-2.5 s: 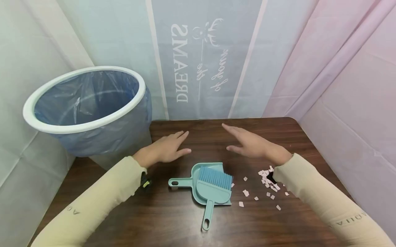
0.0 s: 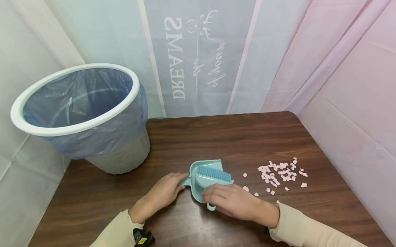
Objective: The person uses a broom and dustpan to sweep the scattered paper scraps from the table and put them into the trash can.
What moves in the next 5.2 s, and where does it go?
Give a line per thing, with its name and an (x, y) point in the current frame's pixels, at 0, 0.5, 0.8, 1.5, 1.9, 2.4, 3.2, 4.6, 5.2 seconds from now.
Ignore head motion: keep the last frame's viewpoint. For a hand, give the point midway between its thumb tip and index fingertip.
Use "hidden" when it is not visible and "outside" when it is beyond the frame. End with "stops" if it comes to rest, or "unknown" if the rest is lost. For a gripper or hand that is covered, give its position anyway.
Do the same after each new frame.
teal plastic dustpan: (197, 181) (205, 182) (205, 182) (205, 181) (205, 180) (205, 180) hidden hidden (205, 181)
teal hand brush: (212, 181) (215, 174) (219, 165) (235, 168) (239, 177) (246, 176) (260, 154) (272, 170) (264, 175)
pile of pink paper scraps: (265, 178) (265, 178) (265, 178) (265, 178) hidden hidden (265, 179) (262, 183) (256, 182)
right hand: (209, 205) (220, 175) (228, 163) (252, 154) (256, 161) (264, 160) (272, 152) (285, 161) (273, 163)

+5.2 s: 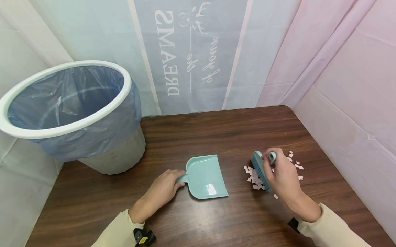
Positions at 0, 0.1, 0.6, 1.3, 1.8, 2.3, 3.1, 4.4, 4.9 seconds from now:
teal hand brush: (262, 169) (260, 169) (252, 168) (255, 166) (256, 183) (253, 173) (244, 151) (262, 164) (249, 160)
pile of pink paper scraps: (254, 177) (252, 177) (242, 177) (243, 181) (239, 173) (237, 167) (238, 171) stops
right hand: (271, 157) (269, 157) (262, 152) (265, 156) (264, 167) (262, 160) (256, 149) (269, 150) (257, 154)

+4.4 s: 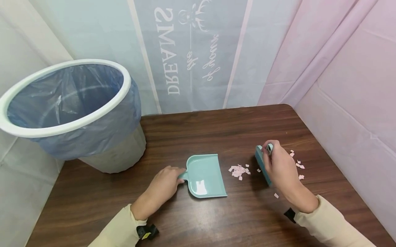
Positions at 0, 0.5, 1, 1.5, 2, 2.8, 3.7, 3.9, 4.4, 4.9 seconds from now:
teal hand brush: (262, 163) (249, 159) (240, 160) (226, 165) (222, 171) (228, 165) (238, 161) (245, 164) (259, 167) (262, 168)
pile of pink paper scraps: (238, 171) (238, 171) (236, 173) (226, 177) (217, 178) (210, 182) stops
right hand: (270, 149) (257, 152) (246, 156) (233, 160) (227, 161) (238, 153) (249, 149) (258, 149) (274, 150) (277, 150)

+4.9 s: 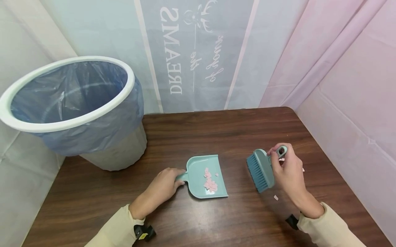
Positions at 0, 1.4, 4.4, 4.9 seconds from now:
teal plastic dustpan: (202, 177) (196, 159) hidden hidden
pile of pink paper scraps: (210, 182) (206, 166) hidden hidden
left hand: (188, 179) (177, 161) unknown

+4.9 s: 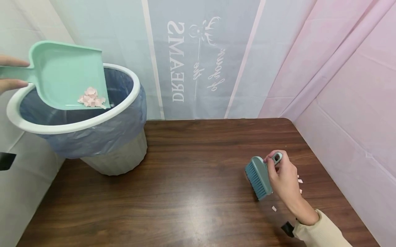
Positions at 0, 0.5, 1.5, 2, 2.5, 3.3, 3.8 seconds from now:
teal plastic dustpan: hidden (71, 78) hidden hidden hidden (92, 74) (113, 78)

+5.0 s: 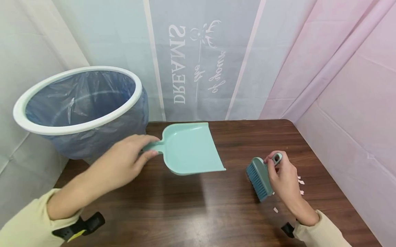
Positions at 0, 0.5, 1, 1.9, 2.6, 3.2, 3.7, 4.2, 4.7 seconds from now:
teal plastic dustpan: (187, 148) (198, 173) (202, 186) stops
teal hand brush: (262, 178) (262, 177) (262, 177) (262, 177) (269, 171) (289, 171) (295, 175) (281, 176) (269, 176)
pile of pink paper scraps: (301, 183) (301, 183) (301, 183) (301, 183) (301, 183) (301, 183) (281, 180) (271, 182) (256, 182)
left hand: (160, 148) (178, 176) (185, 187) stops
right hand: (274, 159) (274, 159) (275, 159) (275, 158) (286, 152) (306, 153) (309, 158) (294, 160) (285, 159)

